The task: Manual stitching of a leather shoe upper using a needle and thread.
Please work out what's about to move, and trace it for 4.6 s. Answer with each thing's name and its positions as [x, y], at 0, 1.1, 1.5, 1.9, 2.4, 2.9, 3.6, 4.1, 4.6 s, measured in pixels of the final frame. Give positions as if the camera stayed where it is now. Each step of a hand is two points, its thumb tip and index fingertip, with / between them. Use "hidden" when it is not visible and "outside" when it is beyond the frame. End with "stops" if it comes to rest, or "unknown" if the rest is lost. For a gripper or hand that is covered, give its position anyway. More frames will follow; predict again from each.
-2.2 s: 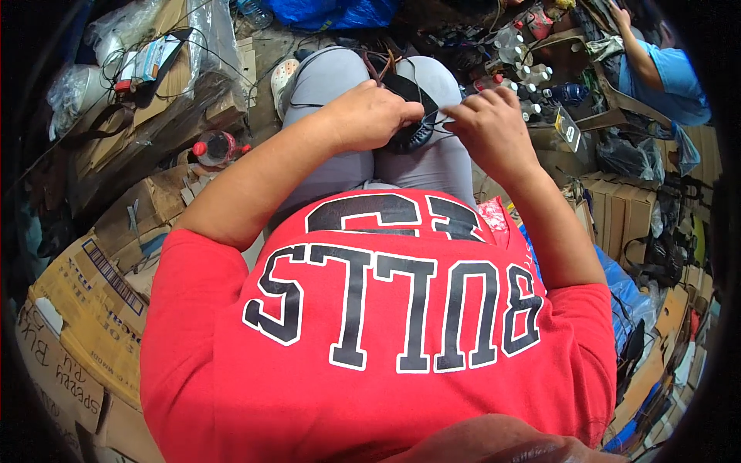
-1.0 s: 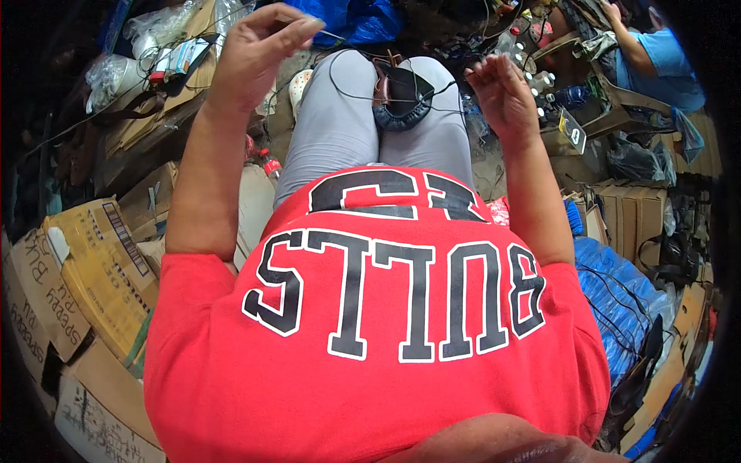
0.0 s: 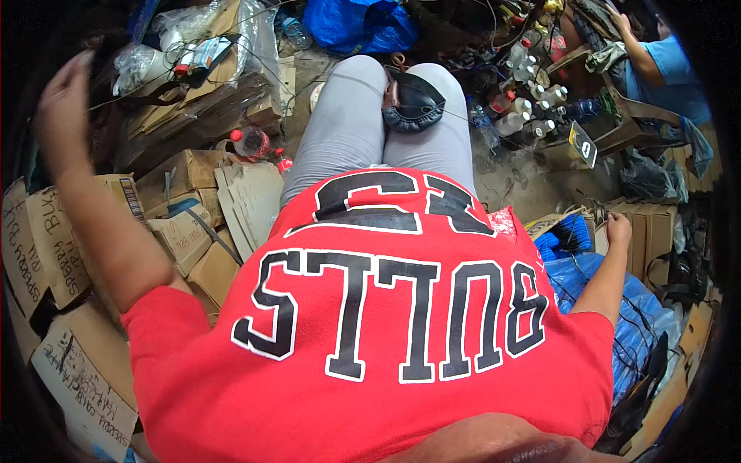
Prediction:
black leather shoe upper with brown lace: [412, 101] [412, 101] [425, 112] [427, 116] [423, 113] [419, 122] [415, 92] stops
long black thread: [461, 118] [464, 154] [462, 143] [457, 148] [459, 161] [454, 155] [462, 152] [473, 140] [483, 146]
right hand: [605, 211]/[609, 211] [487, 154]/[486, 161] [475, 130]/[471, 121] [466, 138]/[462, 130] [459, 146]/[454, 133] [459, 137]/[450, 135] [464, 138]/[472, 136] [534, 118]/[528, 149] [551, 155]/[557, 142]

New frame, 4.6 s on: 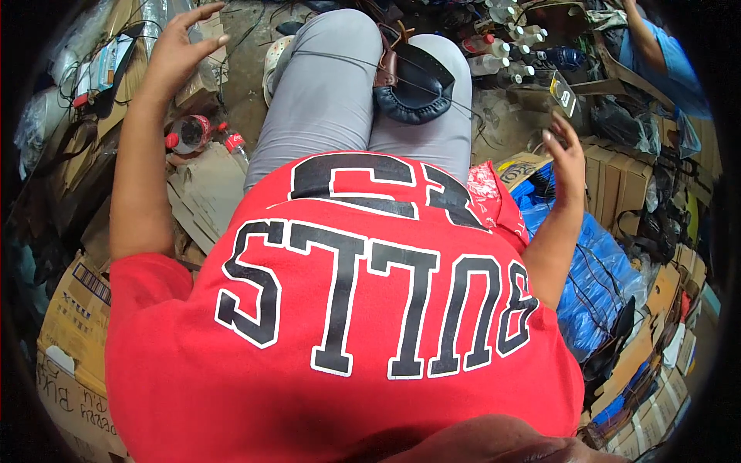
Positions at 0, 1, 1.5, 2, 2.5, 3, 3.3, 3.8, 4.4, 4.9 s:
black leather shoe upper with brown lace: [413, 83] [426, 84] [426, 84] [427, 84] [422, 100] [422, 99] [419, 101] [419, 101] [411, 102] [416, 89]
long black thread: [465, 109] [454, 144] [465, 121] [460, 121] [456, 119] [457, 116] [456, 111] [453, 115] [444, 114] [340, 42]
steel sewing needle: hidden hidden hidden hidden [433, 94] [436, 98] [435, 98] [433, 99] [425, 99] [400, 108]
steel sewing needle: hidden hidden hidden [503, 128] [454, 107] [456, 108] [455, 105] [448, 105] [441, 105] [438, 112]
left hand: [235, 37]/[240, 11] [390, 125]/[395, 103] [409, 135]/[413, 114] [406, 136]/[406, 110] [420, 93]/[441, 88] [423, 94]/[440, 89] [423, 95]/[438, 89] [426, 96]/[441, 91] [422, 90]/[438, 84] [382, 96]/[398, 93]
right hand: [544, 131]/[549, 113] [452, 116]/[458, 128] [457, 97]/[465, 110] [501, 146]/[508, 159] [471, 123]/[463, 108] [469, 117]/[464, 105] [468, 111]/[462, 103] [459, 114]/[451, 103] [446, 113]/[442, 102] [447, 137]/[441, 115]

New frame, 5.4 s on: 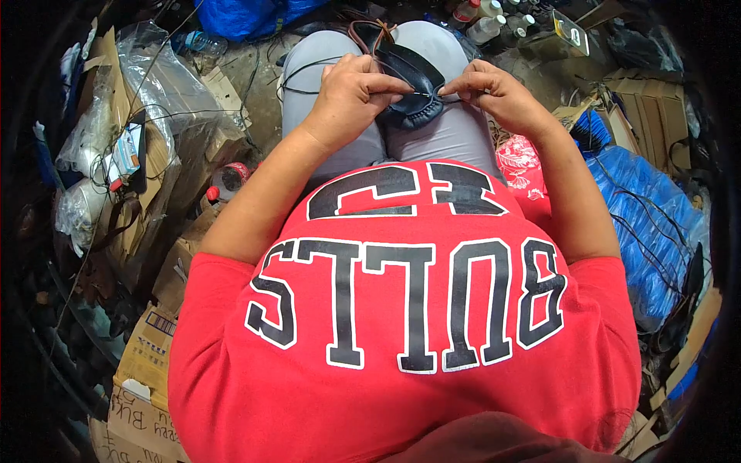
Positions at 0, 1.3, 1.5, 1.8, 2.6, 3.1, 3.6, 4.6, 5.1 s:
black leather shoe upper with brown lace: [409, 83] [414, 82] [412, 80] [416, 79] [422, 82] [426, 76] [425, 72] [422, 81] [400, 97]
long black thread: [313, 66] [305, 69] [303, 67] [305, 62] [451, 99] [449, 104] [454, 111] [314, 63] [464, 90]
steel sewing needle: [418, 94] [415, 93] [415, 93] [426, 90] [453, 85] [455, 90] [459, 96] hidden hidden
left hand: [394, 99]/[405, 90] [407, 107]/[416, 99] [399, 99]/[407, 89] [414, 96]/[412, 86] [411, 90]/[411, 84] [441, 101]/[408, 93] [441, 109]/[409, 99] [411, 92]/[411, 89] [262, 89]/[264, 91]
right hand: [474, 101]/[444, 93] [459, 109]/[440, 96] [451, 105]/[438, 88] [444, 99]/[435, 89] [470, 105]/[474, 105] [459, 113]/[457, 105] [463, 127]/[464, 114] [461, 91]/[457, 88] [557, 83]/[551, 80]

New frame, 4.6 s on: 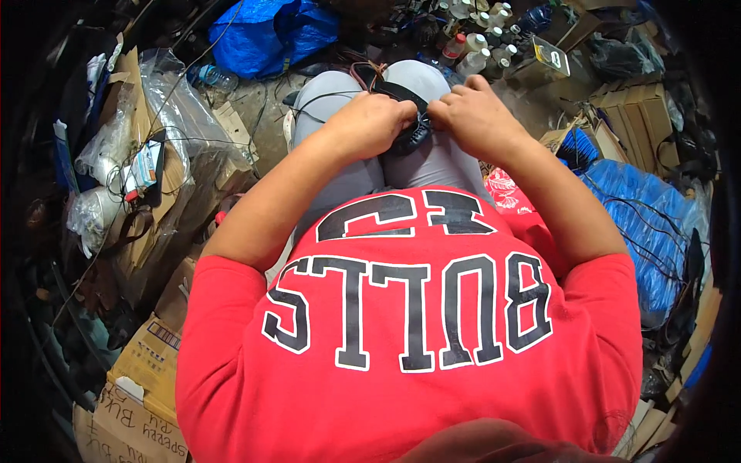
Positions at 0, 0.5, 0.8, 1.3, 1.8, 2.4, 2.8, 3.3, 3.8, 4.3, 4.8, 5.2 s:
black leather shoe upper with brown lace: [408, 110] [388, 122] [388, 122] [388, 122] [388, 122] [397, 131] [398, 128] [403, 133] [402, 136] [402, 118] [408, 115] [393, 119]
long black thread: [317, 100] [447, 117] [432, 132] [444, 118] [430, 120] [432, 115] [437, 126] [431, 132] [426, 132] [446, 116] stops
left hand: [402, 124]/[402, 121] [273, 120]/[274, 122] [330, 82]/[353, 105] [103, 148]/[98, 146] [362, 135]/[357, 130] [410, 122]/[410, 107] [415, 122]/[417, 114] [408, 135]/[424, 125] [408, 126]/[412, 113] [389, 138]/[390, 127] [405, 132]/[407, 121] [355, 104]/[359, 95]
right hand: [446, 119]/[442, 117] [533, 102]/[527, 100] [546, 36]/[538, 51] [621, 171]/[626, 168] [447, 125]/[450, 132] [447, 111]/[439, 101] [438, 124]/[433, 118] [449, 125]/[436, 125] [434, 133]/[429, 127] [445, 112]/[451, 108] [487, 74]/[488, 94] [485, 73]/[487, 94]

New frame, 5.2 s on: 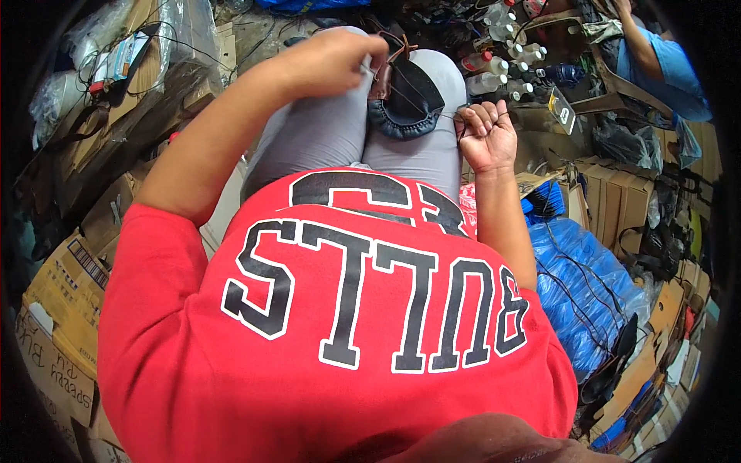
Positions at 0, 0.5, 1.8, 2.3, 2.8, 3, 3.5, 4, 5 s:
black leather shoe upper with brown lace: [405, 98] [405, 98] [425, 53] [419, 67] [413, 65] [415, 66] [409, 77] [410, 79] [408, 96]
long black thread: [454, 118] [454, 135] [305, 72] [305, 72] [305, 72] [305, 72] [305, 72] [443, 129] [441, 125]
steel sewing needle: [368, 69] hidden hidden hidden hidden hidden hidden hidden [412, 109]
left hand: [370, 67]/[378, 61] [351, 20]/[331, 54] [374, 5]/outside [399, 60]/[387, 45] [366, 7]/outside [332, 12]/[317, 1] [414, 145]/[418, 121] [411, 138]/[412, 115] [405, 105]/[421, 97]
right hand: [503, 98]/[498, 118] [519, 113]/[510, 143] [442, 105]/[446, 123] [435, 100]/[437, 118] [435, 99]/[434, 111] [434, 97]/[436, 112] [440, 113]/[452, 124] [486, 137]/[500, 155] [452, 123]/[444, 114]

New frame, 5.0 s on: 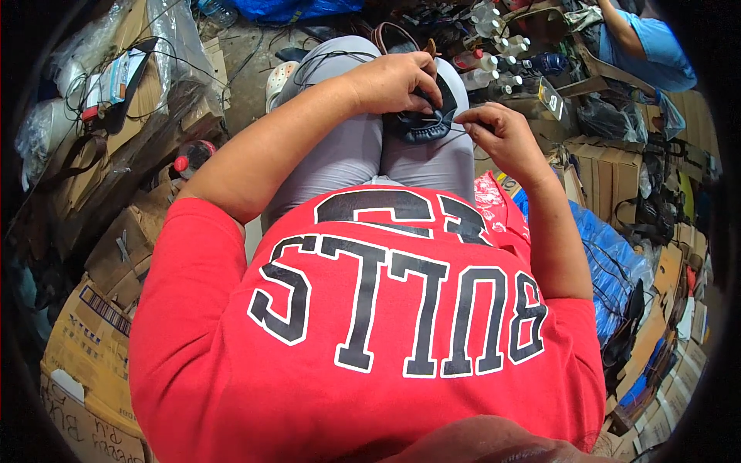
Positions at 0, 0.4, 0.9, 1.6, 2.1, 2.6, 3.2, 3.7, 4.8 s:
long black thread: [460, 131] [458, 133] [450, 130] [452, 133] [451, 130] [448, 129] [320, 77] [450, 125] [338, 70]
left hand: [423, 113]/[437, 105] [424, 113]/[436, 104] [403, 81]/[437, 70] [413, 119]/[427, 115] [405, 113]/[421, 114] [418, 116]/[429, 113] [421, 120]/[422, 113] [407, 111]/[410, 105] [417, 118]/[426, 115]
right hand: [471, 128]/[461, 120] [463, 134]/[452, 124] [458, 131]/[450, 118] [465, 137]/[453, 126] [468, 135]/[450, 126] [465, 140]/[444, 124] [447, 131]/[442, 119] [467, 129]/[467, 128] [461, 131]/[456, 127]

